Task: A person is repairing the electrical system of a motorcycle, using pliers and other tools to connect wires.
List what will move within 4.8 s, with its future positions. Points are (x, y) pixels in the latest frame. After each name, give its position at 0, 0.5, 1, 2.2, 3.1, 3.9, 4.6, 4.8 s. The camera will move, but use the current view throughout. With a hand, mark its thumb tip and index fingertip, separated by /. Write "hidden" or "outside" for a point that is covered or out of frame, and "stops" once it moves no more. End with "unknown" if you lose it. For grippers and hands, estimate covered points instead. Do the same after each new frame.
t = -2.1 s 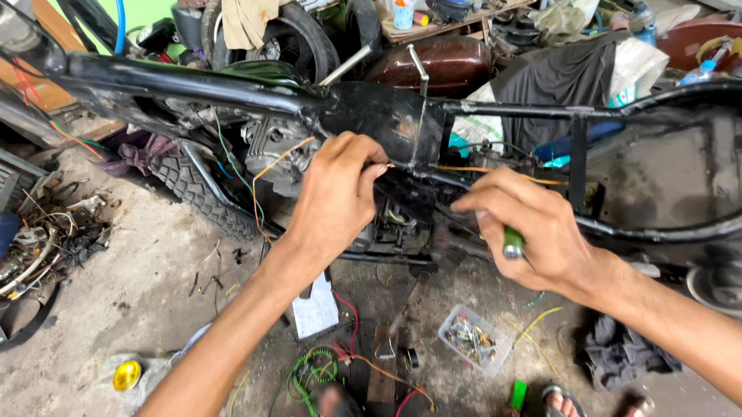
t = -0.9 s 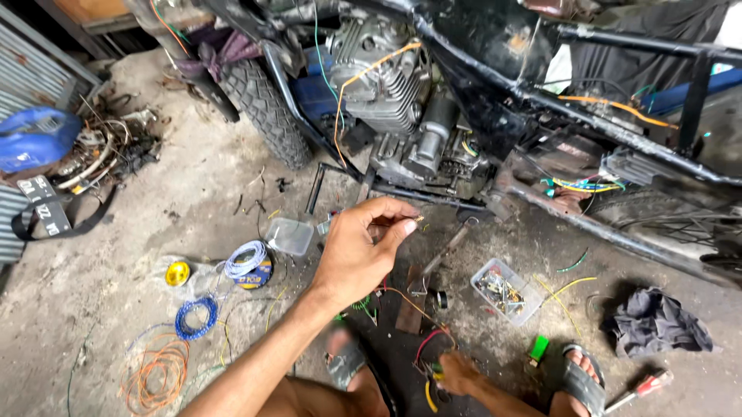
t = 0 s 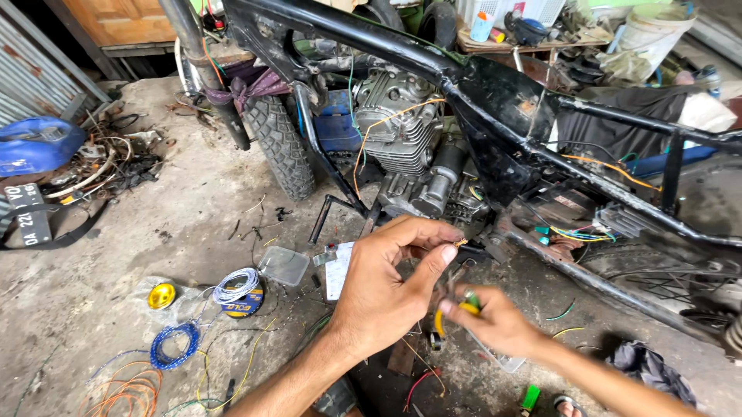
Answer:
yellow-handled needle-nose pliers: (442, 319) (531, 248) (532, 242) (535, 253) (543, 265) (624, 251) (569, 272) (567, 270)
green-handled screwdriver: (471, 301) (561, 275) (557, 259) (555, 275) (569, 280) (646, 269) (604, 301) (600, 298)
thin orange wire with brass terminal: (460, 243) (490, 236) (499, 228) (495, 240) (512, 244) (398, 193) (529, 252) (525, 249)
left hand: (447, 249)/(460, 238) (480, 246)/(491, 233) (488, 236)/(497, 221) (481, 243)/(493, 233) (502, 238)/(477, 262) (396, 213)/(412, 229) (520, 255)/(507, 268) (518, 253)/(505, 266)
right hand: (440, 308)/(439, 314) (521, 270)/(516, 258) (531, 242)/(538, 238) (537, 249)/(562, 247) (542, 273)/(566, 267) (597, 255)/(622, 263) (559, 276)/(582, 267) (556, 273)/(582, 264)

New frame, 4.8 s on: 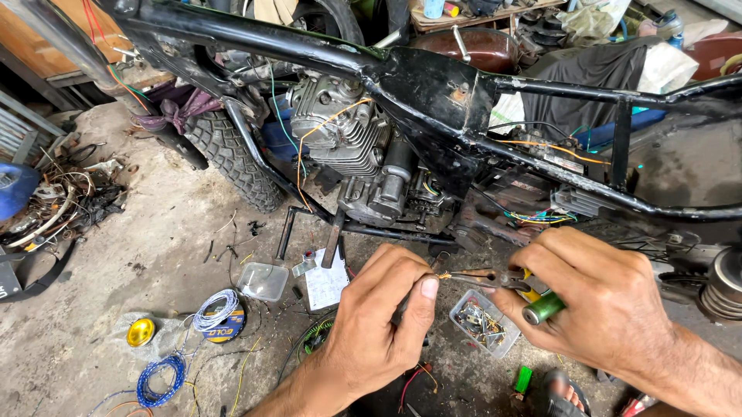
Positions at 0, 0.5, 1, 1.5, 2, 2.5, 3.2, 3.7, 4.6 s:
thin orange wire with brass terminal: (443, 276) (445, 282) (449, 279) (449, 275) (447, 277) (449, 270) (446, 276) (455, 276) (462, 270)
left hand: (430, 285)/(427, 294) (434, 290)/(432, 296) (433, 286)/(438, 287) (436, 285)/(440, 283) (434, 282)/(444, 282) (435, 271)/(435, 290) (445, 278)/(434, 289) (446, 276)/(425, 300) (452, 262)/(429, 299)
right hand: (496, 284)/(522, 271) (492, 287)/(515, 274) (499, 284)/(525, 272) (498, 279)/(523, 268) (496, 286)/(522, 273) (477, 292)/(551, 289) (479, 299)/(538, 300) (481, 295)/(538, 290) (499, 282)/(565, 295)

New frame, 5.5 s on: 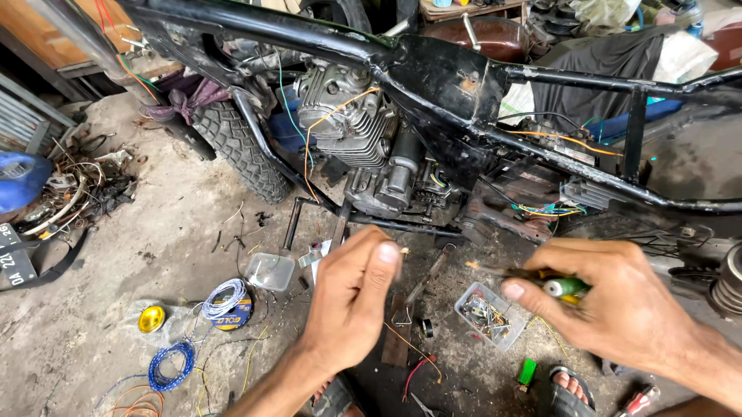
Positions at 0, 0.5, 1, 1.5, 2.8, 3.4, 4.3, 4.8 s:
yellow-handled needle-nose pliers: (527, 276) (512, 308) (514, 305) (519, 277) (509, 284) (515, 293) (516, 282) (524, 286)
green-handled screwdriver: (563, 287) (532, 287) (534, 284) (553, 297) (540, 310) (550, 319) (551, 314) (553, 309)
thin orange wire with brass terminal: (403, 250) (435, 268) (449, 263) (451, 277) (459, 279) (469, 290) (464, 281) (473, 283)
left hand: (386, 252)/(393, 284) (421, 266)/(424, 283) (438, 257)/(443, 286) (440, 267)/(435, 308) (448, 270)/(433, 306) (459, 282)/(457, 323) (458, 278)/(447, 312) (465, 279)/(446, 312)
right hand: (508, 290)/(525, 287) (497, 289)/(495, 338) (500, 283)/(497, 326) (508, 293)/(517, 271) (489, 298)/(518, 264) (488, 306)/(544, 285) (495, 295)/(532, 260) (532, 293)/(553, 274)

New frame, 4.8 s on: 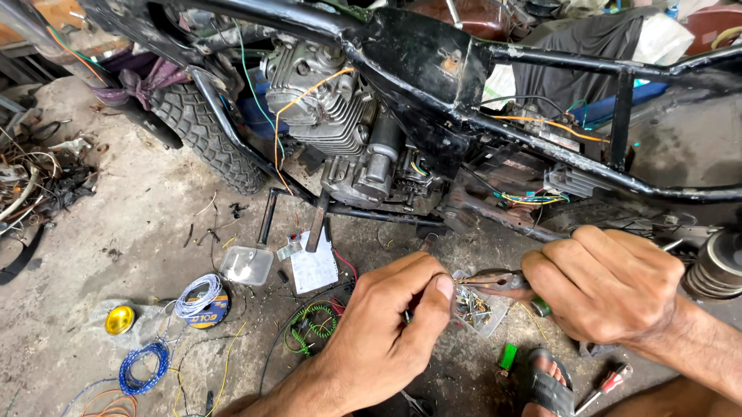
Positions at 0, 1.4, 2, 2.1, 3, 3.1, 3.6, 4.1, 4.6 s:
yellow-handled needle-nose pliers: (510, 281) (508, 285) (511, 291) (511, 290) (516, 285) (512, 289) (512, 290) stops
green-handled screwdriver: (541, 306) (550, 313) (546, 315) (546, 314) (561, 316) (557, 319) stops
thin orange wire with brass terminal: (457, 281) (453, 296) (462, 296) (462, 295) (454, 287) (455, 289) (459, 297) (464, 307) (461, 307)
left hand: (449, 278)/(429, 313) (449, 298)/(432, 316) (457, 305)/(445, 320) (457, 302)/(445, 318) (443, 289)/(437, 310) (445, 291)/(441, 310) (450, 299)/(442, 322) (457, 311)/(453, 321) (452, 309)/(450, 323)
right hand: (520, 290)/(540, 268) (481, 302)/(516, 261) (488, 310)/(545, 276) (488, 308)/(543, 276) (488, 302)/(525, 261) (497, 307)/(525, 265) (501, 308)/(528, 267) (512, 318)/(537, 279) (515, 316)/(524, 269)

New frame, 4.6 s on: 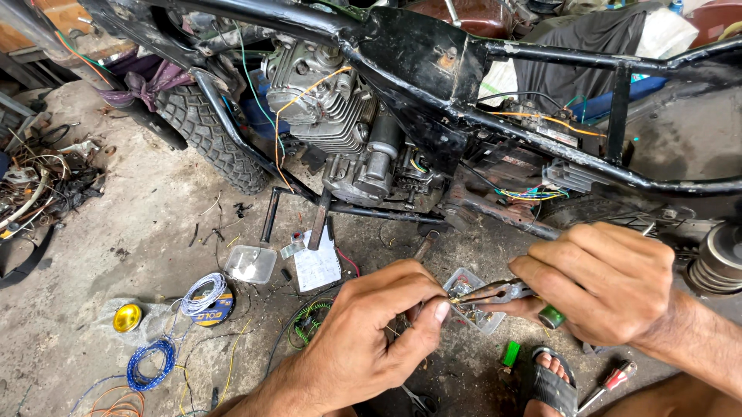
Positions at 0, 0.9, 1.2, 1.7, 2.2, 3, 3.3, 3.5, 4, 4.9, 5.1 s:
yellow-handled needle-nose pliers: (507, 291) (499, 295) (499, 296) (496, 283) (493, 287) (495, 279) (498, 281) (509, 270) (494, 286) (494, 290) (497, 282)
green-handled screwdriver: (551, 316) (532, 317) (529, 316) (527, 306) (524, 310) (527, 300) (539, 302) (549, 293) (534, 309) (523, 318) (535, 309)
thin orange wire with brass terminal: (453, 301) (452, 298) (454, 300) (453, 286) (448, 289) stops
left hand: (444, 303)/(443, 317) (445, 299)/(424, 330) (448, 294)/(421, 331) (444, 282)/(421, 319) (441, 288)/(416, 323) (439, 287)/(420, 315) (440, 289)/(426, 312) (438, 290)/(424, 312) (443, 297)/(425, 318) (439, 292)/(428, 319) (436, 289)/(421, 317)
right hand: (507, 311)/(518, 264) (473, 314)/(534, 284) (479, 311)/(539, 286) (479, 301)/(518, 270) (473, 306)/(526, 276) (466, 301)/(514, 267) (477, 303)/(519, 264) (483, 287)/(526, 251) (481, 308)/(515, 269) (461, 312)/(532, 292) (465, 307)/(518, 269)

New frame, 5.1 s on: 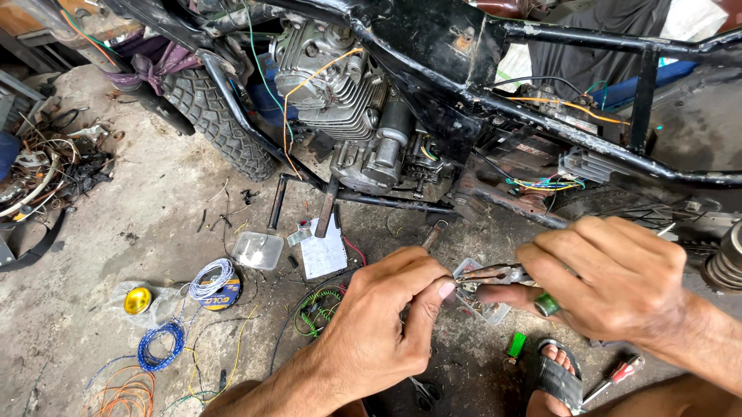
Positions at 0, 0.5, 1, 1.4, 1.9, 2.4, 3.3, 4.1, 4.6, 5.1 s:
yellow-handled needle-nose pliers: (508, 275) (520, 265) (500, 271) (497, 272) (497, 274) (493, 272) (491, 272) stops
green-handled screwdriver: (547, 303) (557, 288) (538, 281) (537, 287) (534, 295) (529, 295) (526, 289) (522, 299) (526, 285) (521, 289)
thin orange wire with brass terminal: (457, 280) (451, 259) (453, 249) (454, 252) (449, 250) (449, 251) (447, 251) (448, 251) (447, 245) (449, 242)
left hand: (446, 281)/(429, 309) (434, 266)/(447, 269) (447, 266)/(453, 248) (448, 268)/(452, 246) (445, 265)/(445, 255) (446, 265)/(440, 249) (440, 264)/(443, 251) (444, 264)/(443, 256) (441, 259)/(443, 243) (447, 256)/(443, 247)
right hand: (474, 300)/(530, 261) (488, 282)/(521, 265) (482, 279)/(513, 312) (480, 279)/(513, 306) (472, 283)/(515, 310) (473, 277)/(516, 305) (472, 280)/(514, 302) (469, 280)/(513, 297) (471, 273)/(515, 300) (468, 274)/(516, 299)

